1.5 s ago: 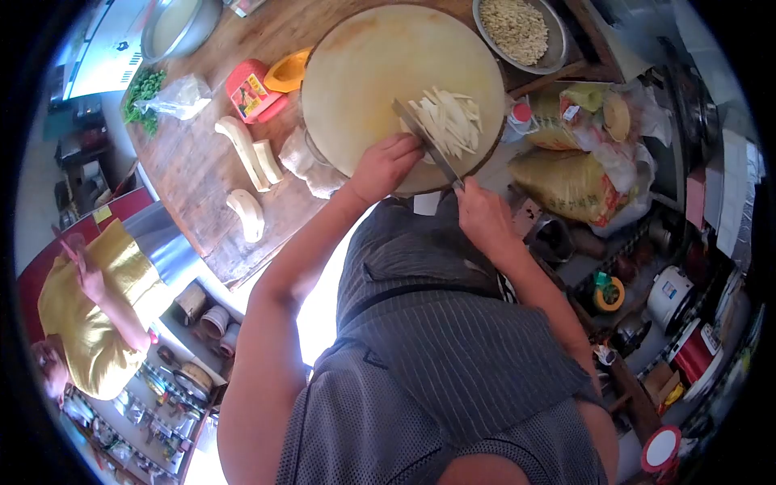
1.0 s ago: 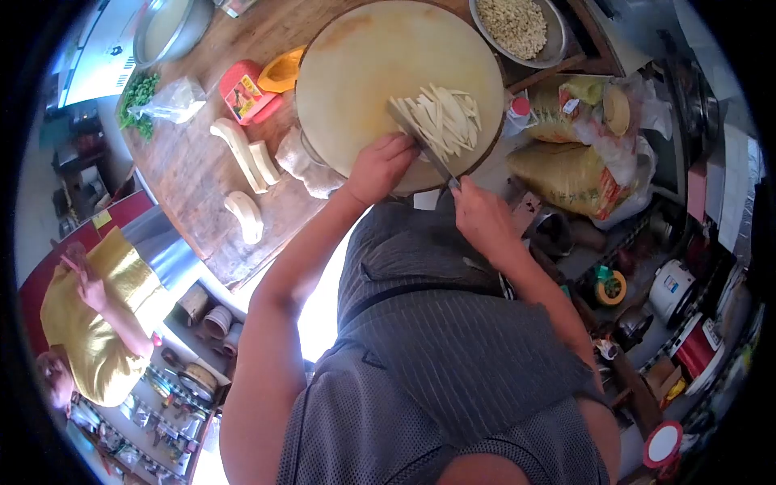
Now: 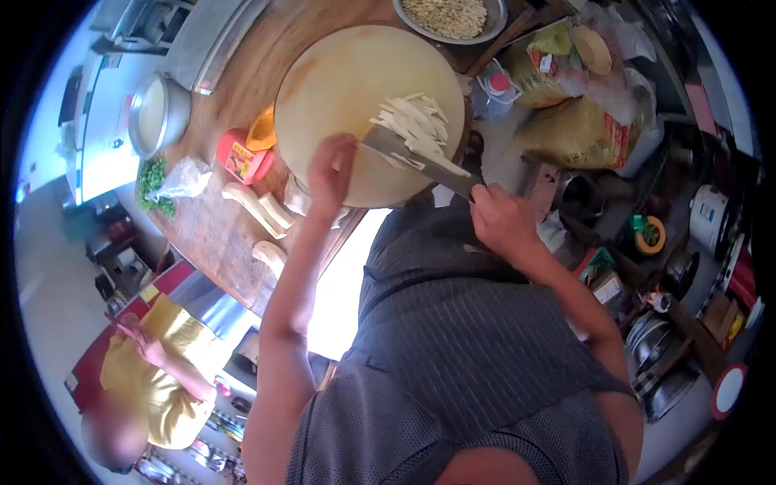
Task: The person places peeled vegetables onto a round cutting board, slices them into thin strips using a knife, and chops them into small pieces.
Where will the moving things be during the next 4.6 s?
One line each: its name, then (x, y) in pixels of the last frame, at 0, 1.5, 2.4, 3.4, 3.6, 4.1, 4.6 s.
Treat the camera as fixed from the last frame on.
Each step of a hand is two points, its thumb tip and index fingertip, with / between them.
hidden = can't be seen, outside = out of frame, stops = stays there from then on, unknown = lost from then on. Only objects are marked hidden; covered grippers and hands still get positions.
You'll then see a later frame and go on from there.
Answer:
steel cleaver: (418, 162) (453, 173) (448, 97) (463, 125) (434, 70) (394, 77) (385, 68)
bunch of pale cut vegetable pieces: (413, 125) (424, 120) (405, 128) (366, 108) (368, 109) (373, 118) (360, 113)
left hand: (351, 150)/(352, 141) (433, 135)/(433, 129) (426, 127)/(373, 138) (392, 111)/(374, 87) (403, 114)/(373, 85) (402, 108)/(356, 97) (387, 100)/(336, 97)
right hand: (475, 203)/(481, 203) (498, 212)/(509, 199) (488, 110)/(495, 121) (492, 153)/(497, 164) (479, 102)/(489, 108) (446, 84)/(447, 82) (443, 80)/(450, 77)

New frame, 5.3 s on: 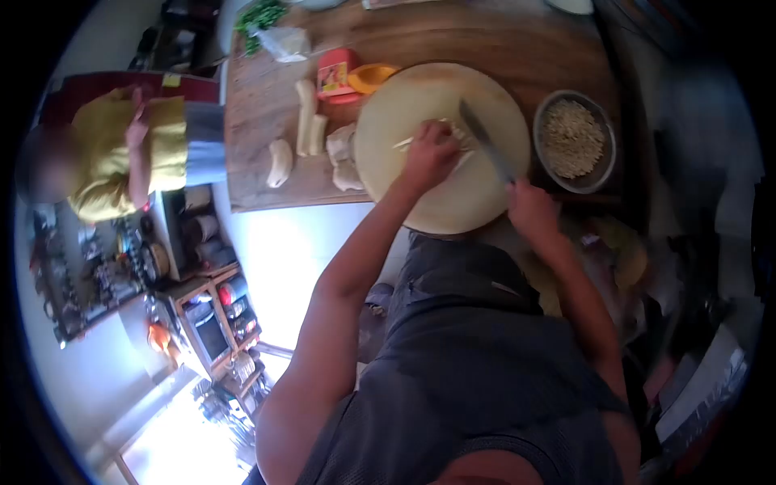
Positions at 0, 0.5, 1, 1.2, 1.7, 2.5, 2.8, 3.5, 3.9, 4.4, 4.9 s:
steel cleaver: (485, 141) (482, 145) (458, 132) (463, 132) (465, 118) (467, 120) (465, 119) (466, 119) (457, 127) (467, 128) (445, 120)
left hand: (459, 155)/(456, 149) (458, 151)/(455, 144) (457, 154)/(454, 144) (472, 167)/(462, 143) (494, 185)/(489, 171) (426, 147)/(427, 142) (447, 199)/(443, 192) (413, 119)/(414, 116) (441, 138)/(435, 124) (451, 157)/(448, 147) (451, 158)/(450, 149)
right hand: (508, 188)/(516, 193) (513, 191)/(521, 194) (480, 160)/(486, 159) (482, 158)/(488, 158) (495, 147)/(504, 150) (495, 151)/(503, 155) (493, 153)/(501, 157) (494, 154)/(501, 156) (485, 164)/(490, 164) (502, 173)/(508, 171) (482, 166)/(485, 161)

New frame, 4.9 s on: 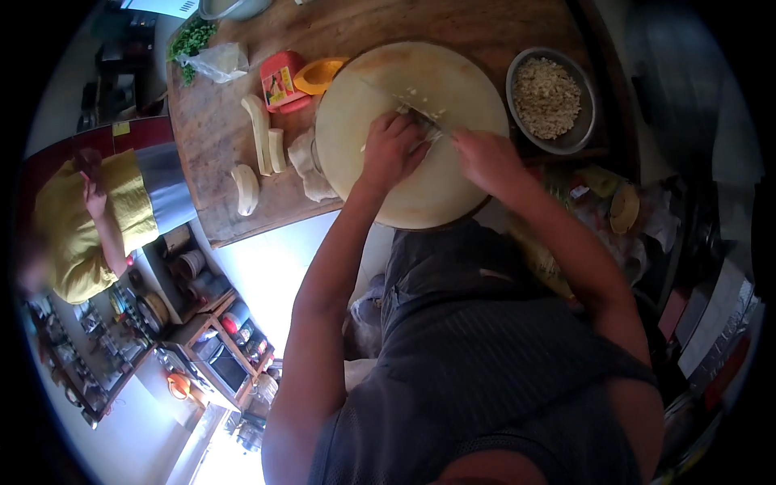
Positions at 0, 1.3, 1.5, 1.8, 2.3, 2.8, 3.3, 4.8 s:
steel cleaver: (410, 108) (438, 130) (431, 129) (419, 120) (400, 111) (386, 100) (425, 129) (434, 139)
left hand: (425, 147)/(421, 138) (424, 147)/(417, 137) (424, 147)/(417, 137) (425, 146)/(418, 137) (421, 148)/(417, 138) (433, 159)/(393, 114) (428, 149)/(393, 115) unknown
right hand: (461, 150)/(462, 143) (482, 169)/(488, 165) (478, 170)/(484, 165) (466, 162)/(471, 158) (444, 150)/(449, 143) (432, 133)/(436, 132) (468, 170)/(474, 167) (484, 184)/(488, 182)

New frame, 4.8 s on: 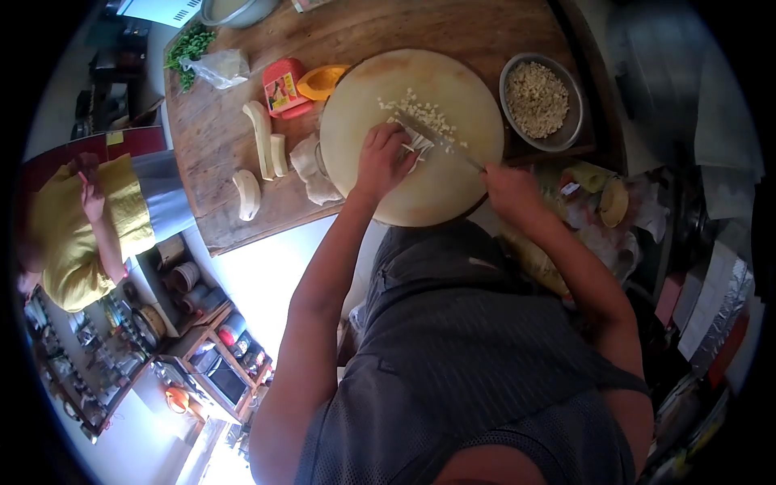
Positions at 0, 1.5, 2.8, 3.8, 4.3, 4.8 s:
steel cleaver: (436, 139) (423, 134) (432, 144) (431, 143) (378, 117) (417, 141)
right hand: (484, 179)/(488, 178) (464, 169)/(472, 168) (475, 178)/(482, 176) (477, 183)/(483, 180) (420, 151)/(426, 148) (460, 177)/(466, 173)

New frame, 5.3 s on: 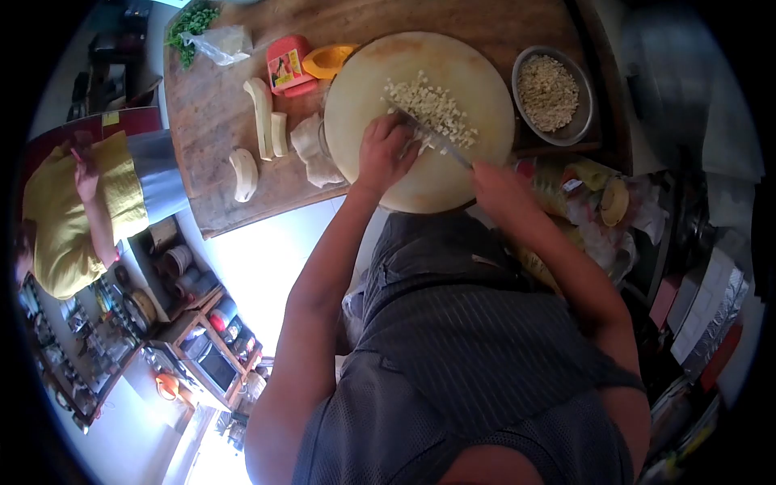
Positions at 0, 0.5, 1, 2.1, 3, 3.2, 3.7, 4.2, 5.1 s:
steel cleaver: (433, 137) (427, 130) (432, 141) (419, 134) (421, 135) (387, 111) (410, 129) (428, 142) (433, 145)
left hand: (416, 143)/(411, 133) (415, 146)/(409, 136) (417, 146)/(408, 135) (414, 148)/(409, 140) (413, 149)/(407, 139) (414, 150)/(406, 138) (416, 151)/(412, 145) (413, 156)/(409, 149) (410, 154)/(405, 150)
right hand: (475, 175)/(480, 174) (465, 167)/(473, 168) (483, 184)/(484, 181) (461, 171)/(462, 169) (470, 176)/(473, 174) (436, 151)/(437, 147) (454, 168)/(456, 163) (476, 184)/(482, 182) (483, 186)/(485, 180)

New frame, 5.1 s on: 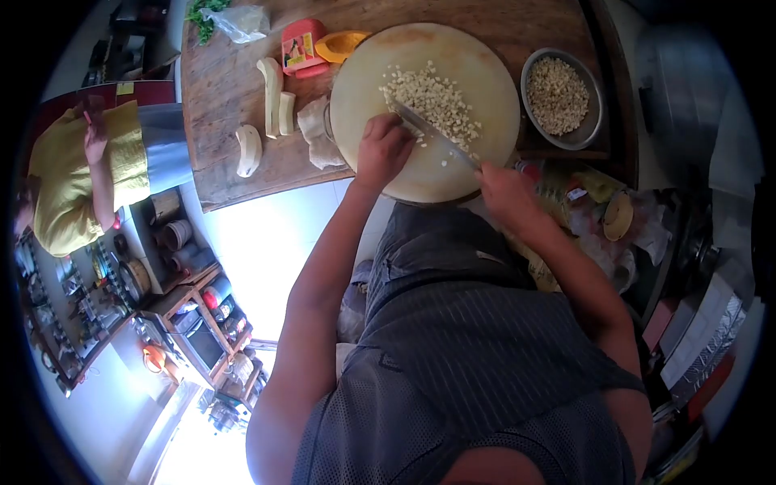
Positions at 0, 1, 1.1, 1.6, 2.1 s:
steel cleaver: (434, 133) (433, 140) (434, 137) (428, 141) (412, 129)
right hand: (482, 178)/(484, 173) (476, 181)/(480, 178) (479, 181)/(483, 179) (473, 181)/(474, 174) (448, 168)/(457, 166)

